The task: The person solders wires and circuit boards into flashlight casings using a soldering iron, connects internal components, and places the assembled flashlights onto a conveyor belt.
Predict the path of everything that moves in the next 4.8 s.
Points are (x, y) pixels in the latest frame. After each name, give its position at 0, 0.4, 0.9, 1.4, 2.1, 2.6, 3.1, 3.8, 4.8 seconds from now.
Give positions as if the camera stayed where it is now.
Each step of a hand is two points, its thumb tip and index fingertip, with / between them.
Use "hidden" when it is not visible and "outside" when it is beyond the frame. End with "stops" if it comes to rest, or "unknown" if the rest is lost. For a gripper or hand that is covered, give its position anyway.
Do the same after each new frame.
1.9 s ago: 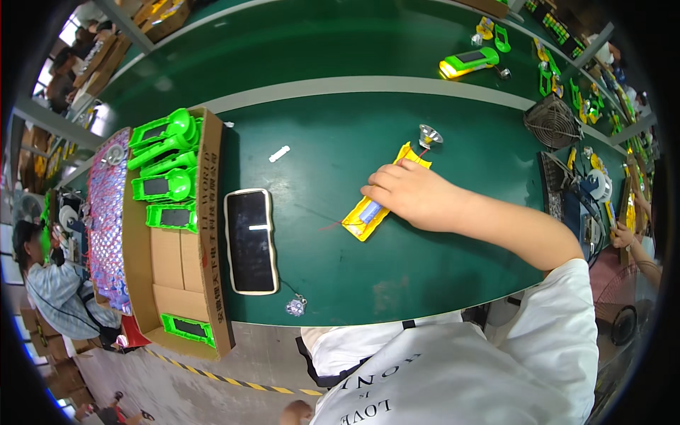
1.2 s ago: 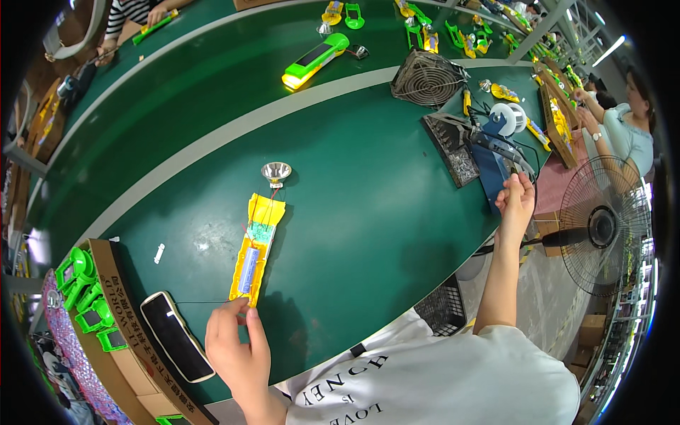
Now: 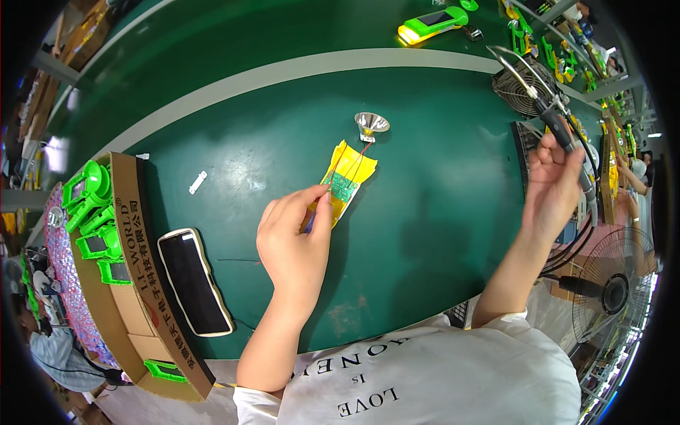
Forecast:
yellow flashlight casing with circuit board and reflector: (337, 193) (336, 194) (333, 194) (334, 195) (334, 196) (333, 196) (335, 199) (352, 190) (346, 198)
soldering iron: (557, 125) (501, 137) (463, 168) (434, 192) (422, 194) (422, 195) (424, 198) (460, 190) (450, 179)
left hand: (324, 199)/(321, 191) (326, 205)/(320, 201) (314, 209)/(313, 203) (316, 205)/(316, 199) (311, 208)/(313, 205) (313, 207)/(314, 203) (316, 211)/(315, 208) (338, 208)/(335, 207) (333, 202)/(326, 208)
right hand: (575, 147)/(560, 120) (509, 140)/(505, 127) (474, 172)/(482, 157) (430, 202)/(444, 181) (417, 205)/(429, 185) (417, 208)/(428, 186) (417, 209)/(430, 187) (470, 195)/(476, 182) (452, 178)/(457, 163)

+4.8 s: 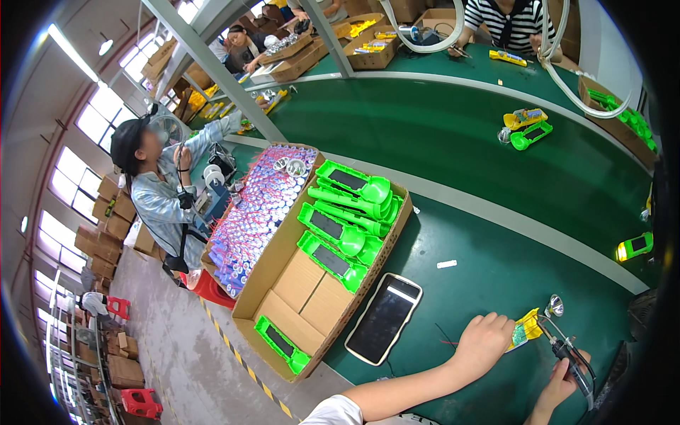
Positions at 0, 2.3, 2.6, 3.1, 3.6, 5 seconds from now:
soldering iron: (566, 358) (566, 349) (566, 354) (562, 358) (550, 365) (565, 365)
right hand: (568, 358)/(577, 349) (564, 357)/(571, 352) (565, 361)/(571, 356) (562, 362)/(569, 357) (546, 367)/(557, 360) (561, 369)/(576, 359)

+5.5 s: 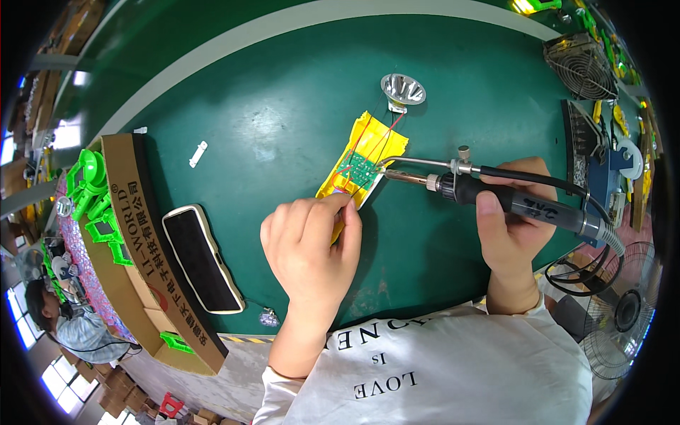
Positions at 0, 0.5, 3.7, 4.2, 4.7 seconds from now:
soldering iron: (480, 191) (479, 194) (474, 191) (473, 192) (524, 167)
right hand: (475, 199)/(505, 177) (465, 203)/(514, 165) (469, 202)/(489, 176) (472, 204)/(491, 176) (521, 191)/(544, 152)

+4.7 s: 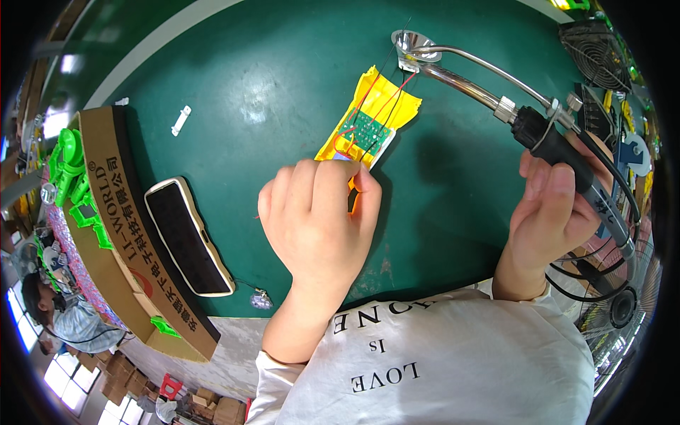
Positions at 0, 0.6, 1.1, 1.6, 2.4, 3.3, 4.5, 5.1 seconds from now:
yellow flashlight casing with circuit board and reflector: (361, 138) (359, 139) (365, 137) (348, 139) (347, 133) (334, 132) (310, 136) (304, 136)
soldering iron: (550, 143) (553, 143) (561, 137) (620, 223) (604, 234) (609, 233) (602, 251) (613, 239)
left hand: (350, 172)/(344, 175) (346, 173)/(345, 176) (351, 174)/(346, 177) (335, 172)/(330, 177) (336, 165)/(329, 172) (322, 165)/(313, 174) (309, 163)/(294, 173) (294, 168)/(289, 179)
right hand: (549, 170)/(570, 130) (556, 168)/(575, 130) (558, 158)/(581, 129) (622, 225)/(621, 221) (609, 229)/(604, 230) (610, 231)/(611, 233) (604, 257)/(607, 259) (606, 237)/(623, 208)

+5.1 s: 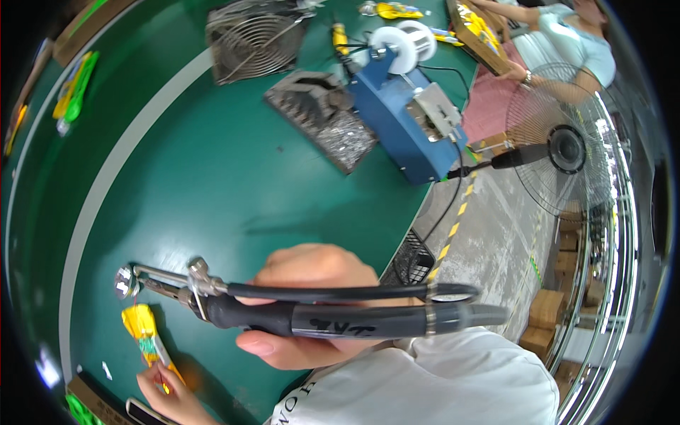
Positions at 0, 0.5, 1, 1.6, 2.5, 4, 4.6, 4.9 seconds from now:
yellow flashlight casing with circuit board and reflector: (149, 346) (171, 328) (173, 322) (173, 321) (172, 320) (222, 350) stops
soldering iron: (271, 317) (176, 306) (155, 347) (159, 341) (160, 340) (246, 253) (232, 278) (232, 291)
left hand: (158, 366)/(160, 372) (177, 354)/(171, 361) (179, 352)/(171, 360) (178, 352)/(172, 360) (178, 352)/(170, 359) outside outside outside
right hand: (244, 335)/(239, 283) (168, 298)/(160, 280) (155, 352)/(148, 335) (160, 345)/(153, 331) (161, 341)/(149, 329) (262, 255)/(252, 231) (231, 280)/(227, 259) (234, 301)/(236, 268)

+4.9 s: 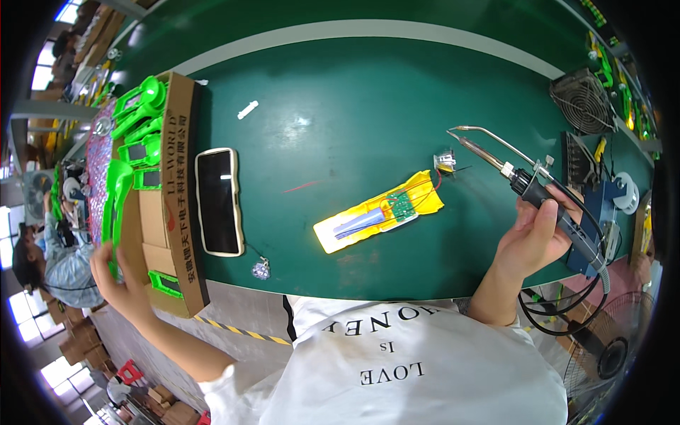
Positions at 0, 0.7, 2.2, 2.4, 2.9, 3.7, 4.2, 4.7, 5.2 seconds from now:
soldering iron: (538, 195) (541, 191) (479, 171) (462, 169) (433, 176) (425, 177) stops
green flashlight casing with solar panel: (114, 207) (387, 166) (371, 175) stops
left hand: (129, 240)/(123, 238) (380, 189)/(378, 182) (313, 203)/(312, 197) (325, 208)/(324, 200) (332, 203)/(330, 197) (332, 202)/(329, 195) (334, 201)/(330, 201) stops
right hand: (545, 201)/(550, 190) (551, 197)/(553, 187) (485, 169)/(477, 154) (471, 164)/(465, 154) (441, 167)/(436, 158) (425, 176)/(426, 162) unknown

